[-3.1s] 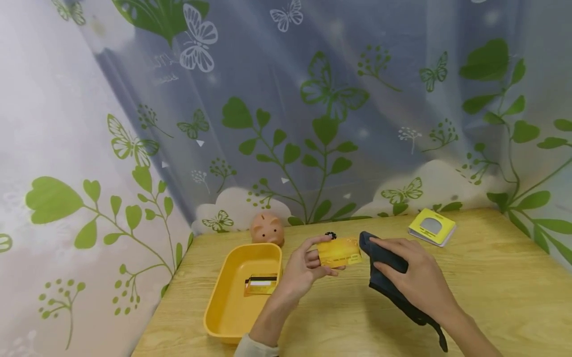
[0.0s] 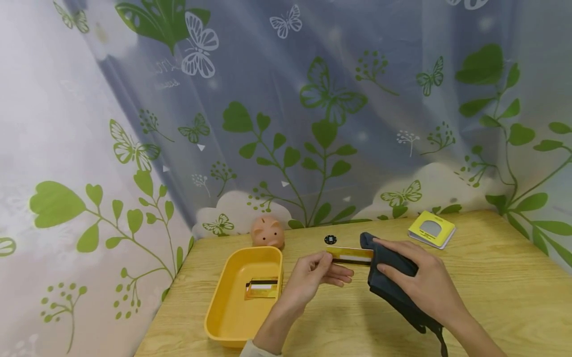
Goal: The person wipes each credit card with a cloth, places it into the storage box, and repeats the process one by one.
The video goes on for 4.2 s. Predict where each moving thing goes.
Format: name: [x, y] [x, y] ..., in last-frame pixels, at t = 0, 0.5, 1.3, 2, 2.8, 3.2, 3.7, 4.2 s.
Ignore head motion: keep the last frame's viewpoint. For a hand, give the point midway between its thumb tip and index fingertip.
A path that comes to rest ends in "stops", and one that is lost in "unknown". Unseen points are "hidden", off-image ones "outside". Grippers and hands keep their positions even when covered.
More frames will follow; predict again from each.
yellow credit card: [350, 256] [348, 262] [342, 253] [347, 250] [340, 256] [337, 254] [344, 248] [347, 249]
dark blue cloth: [395, 280] [396, 278] [383, 284] [359, 291] [383, 284] [392, 279] [360, 292] [369, 289]
left hand: [336, 256] [333, 254] [335, 248] [336, 254] [331, 253] [326, 251] [334, 252] [337, 251]
right hand: [371, 247] [374, 246] [360, 255] [335, 265] [358, 256] [366, 251] [336, 267] [344, 263]

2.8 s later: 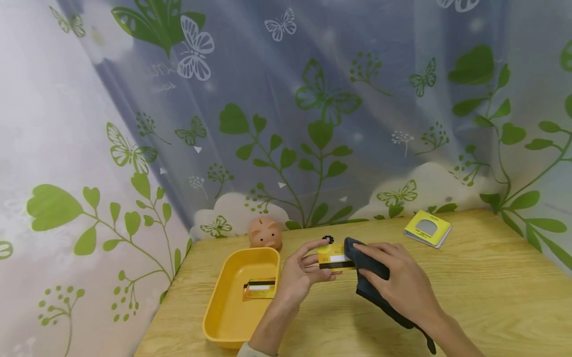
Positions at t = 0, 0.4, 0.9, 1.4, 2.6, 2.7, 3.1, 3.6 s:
yellow credit card: [336, 256] [333, 254] [341, 248] [343, 249] [327, 257] [323, 258] [343, 250] hidden
dark blue cloth: [379, 283] [387, 278] [355, 291] [365, 288] [369, 287] [362, 290] [354, 293] hidden
right hand: [354, 255] [362, 250] [332, 266] [340, 262] [344, 260] [338, 264] [330, 265] unknown

